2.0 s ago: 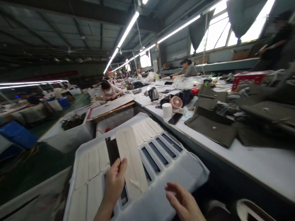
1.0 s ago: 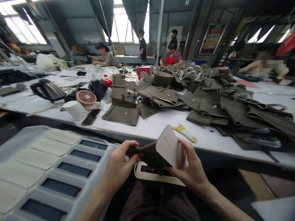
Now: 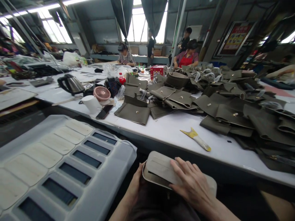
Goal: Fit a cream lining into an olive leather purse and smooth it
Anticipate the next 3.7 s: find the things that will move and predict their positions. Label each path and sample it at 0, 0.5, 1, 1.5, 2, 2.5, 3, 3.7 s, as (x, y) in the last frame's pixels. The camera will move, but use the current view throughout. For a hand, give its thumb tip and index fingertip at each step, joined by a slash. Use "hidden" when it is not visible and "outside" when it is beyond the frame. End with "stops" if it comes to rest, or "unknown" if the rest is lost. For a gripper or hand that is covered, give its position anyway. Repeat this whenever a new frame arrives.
cream oblong lining panel: (170, 171) (173, 183) (174, 175) (173, 176) (176, 177) (177, 178) (179, 180) (179, 180)
olive leather purse: (164, 185) (159, 163) (160, 186) (152, 186) (152, 186) (160, 182) (162, 186) (169, 184)
left hand: (141, 163)/(151, 161) (144, 163)/(156, 163) (141, 163)/(151, 160) (141, 162)/(150, 159) (143, 163)/(150, 159) (149, 162)/(152, 159) (146, 165)/(143, 175) (146, 162)/(142, 170)
right hand: (177, 182)/(171, 162) (172, 193)/(166, 171) (165, 174)/(163, 166) (154, 175)/(150, 165) (152, 176)/(151, 166) (153, 176)/(151, 164) (152, 178)/(152, 165) (153, 178)/(153, 164)

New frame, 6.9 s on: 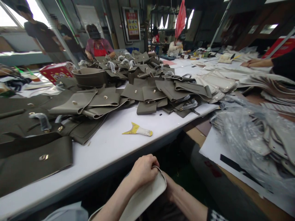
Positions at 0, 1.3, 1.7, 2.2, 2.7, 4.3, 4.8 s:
cream oblong lining panel: (141, 200) (131, 208) (128, 206) (129, 203) (131, 207) outside outside
olive leather purse: (150, 207) (134, 184) (121, 190) (119, 191) (119, 194) outside outside
left hand: (154, 169)/(159, 169) (126, 193)/(132, 178) (138, 188)/(142, 174) (138, 192)/(145, 176) (143, 197)/(147, 177) unknown
right hand: (153, 166)/(148, 176) (156, 175)/(155, 161) (143, 159)/(141, 171) unknown

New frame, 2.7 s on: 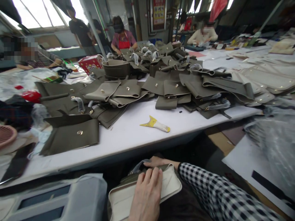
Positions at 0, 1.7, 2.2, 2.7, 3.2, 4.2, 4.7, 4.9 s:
cream oblong lining panel: (145, 193) (129, 207) (131, 207) (141, 200) (146, 197) (139, 197) (139, 190) (140, 190)
olive leather purse: (134, 178) (114, 210) (117, 206) (129, 186) (140, 181) (139, 180) (142, 176) (141, 176)
right hand: (145, 163)/(151, 166) (108, 189)/(124, 199) (109, 196)/(112, 193) (134, 185)/(126, 179) (154, 178)/(146, 173) unknown

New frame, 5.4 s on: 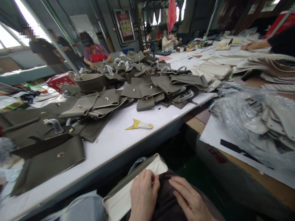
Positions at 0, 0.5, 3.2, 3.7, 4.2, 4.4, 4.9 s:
cream oblong lining panel: (131, 191) (132, 190) (140, 181) (144, 177) (143, 177) (143, 179) (146, 177)
olive leather purse: (131, 176) (130, 176) (147, 190) (139, 167) stops
yellow forked smoothing tool: (140, 125) (140, 125) (168, 142) (171, 154) (174, 167) (194, 165) (178, 183)
left hand: (154, 176)/(154, 182) (147, 187)/(148, 190) (158, 151)/(159, 142) (169, 145)/(172, 168) (170, 154)/(170, 168) (163, 172)/(172, 166) (164, 170)/(172, 160)
right hand: (176, 190)/(168, 181) (164, 198)/(156, 182) (160, 142)/(159, 145) unknown

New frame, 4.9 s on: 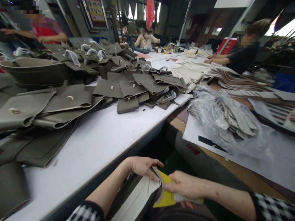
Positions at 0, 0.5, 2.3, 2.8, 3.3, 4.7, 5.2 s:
cream oblong lining panel: (138, 200) (138, 199) (140, 202) (141, 199) (135, 209) (132, 210) (132, 211)
olive leather purse: (127, 192) (126, 192) (148, 213) (150, 207) (146, 215) (143, 213) (143, 214)
yellow forked smoothing tool: (173, 193) (170, 194) (162, 175) (145, 162) (150, 162) (154, 159) (154, 160)
left hand: (159, 187)/(164, 167) (160, 186)/(163, 163) (147, 170)/(151, 177) (146, 169)/(150, 177) (147, 172)/(146, 186) (145, 172)/(147, 163) (145, 171)/(146, 165)
right hand: (166, 187)/(172, 194) (163, 187)/(170, 198) (155, 164)/(149, 172) (148, 169)/(150, 175) (147, 166)/(150, 167) (140, 160)/(150, 155) (140, 160)/(150, 156)

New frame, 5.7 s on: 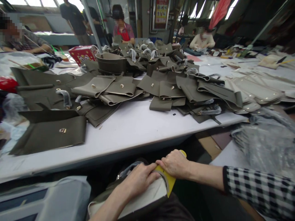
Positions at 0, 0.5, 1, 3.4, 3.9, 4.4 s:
cream oblong lining panel: (138, 200) (132, 204) (131, 202) hidden hidden (122, 204)
olive leather purse: (145, 210) (136, 220) (134, 218) hidden hidden (126, 189)
yellow forked smoothing tool: (171, 173) (170, 187) (173, 191) (90, 189) (92, 189) (93, 189)
left hand: (159, 174)/(157, 174) (159, 170)/(160, 183) (157, 176)/(159, 180) unknown
right hand: (159, 163)/(163, 165) (160, 172)/(166, 177) (166, 173)/(171, 184) (62, 219)/(86, 192) outside/(87, 193) (64, 217)/(89, 194)

